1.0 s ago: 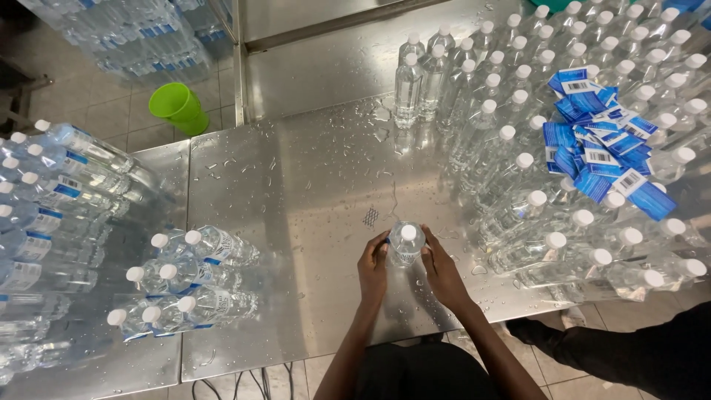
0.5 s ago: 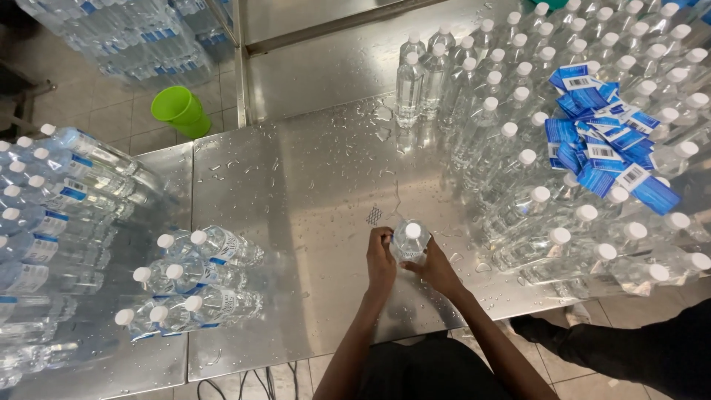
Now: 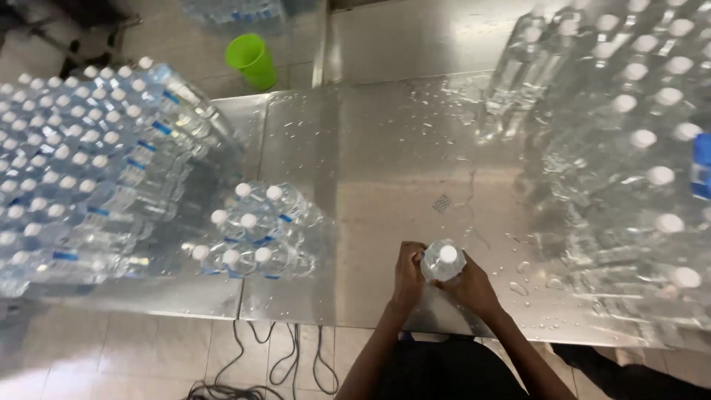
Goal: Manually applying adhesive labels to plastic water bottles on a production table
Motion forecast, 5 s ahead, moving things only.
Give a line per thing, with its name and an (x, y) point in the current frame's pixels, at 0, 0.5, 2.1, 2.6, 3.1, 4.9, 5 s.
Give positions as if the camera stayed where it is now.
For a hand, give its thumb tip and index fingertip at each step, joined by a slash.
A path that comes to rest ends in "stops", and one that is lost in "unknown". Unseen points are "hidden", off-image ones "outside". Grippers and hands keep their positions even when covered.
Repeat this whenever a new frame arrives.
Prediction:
clear water bottle with blue label: (443, 261) (322, 239) hidden hidden hidden hidden hidden
clear water bottle with white cap: hidden hidden (509, 203) (517, 231) stops
blue and white bottle label: outside outside outside outside outside hidden (529, 309)
left hand: (416, 251)/(424, 250) (313, 284)/(303, 279) unknown
right hand: (434, 280)/(452, 249) (322, 260)/(326, 223) (502, 214)/(517, 184) outside outside (528, 286)/(521, 259) (555, 265)/(554, 293)

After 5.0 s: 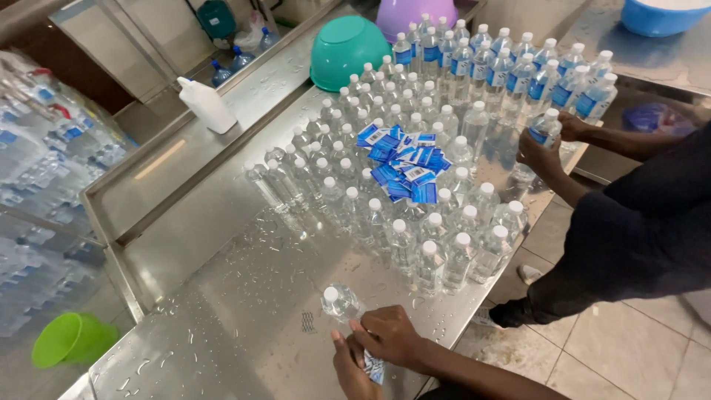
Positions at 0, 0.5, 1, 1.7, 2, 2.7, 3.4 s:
blue and white bottle label: (373, 366) (377, 348) (369, 363) (384, 366) (383, 364) (331, 285) (333, 291)
left hand: (334, 334)/(356, 361) (379, 344)/(373, 341) (359, 343)/(353, 344) (359, 359)/(368, 350) (356, 354)/(371, 370) (327, 293)/(323, 292) (323, 304)/(323, 289)
right hand: (353, 323)/(375, 338) (359, 309)/(373, 324) (370, 352)/(378, 345) (375, 344)/(380, 345) (383, 331)/(387, 333) (357, 296)/(354, 298) (354, 310)/(344, 309)

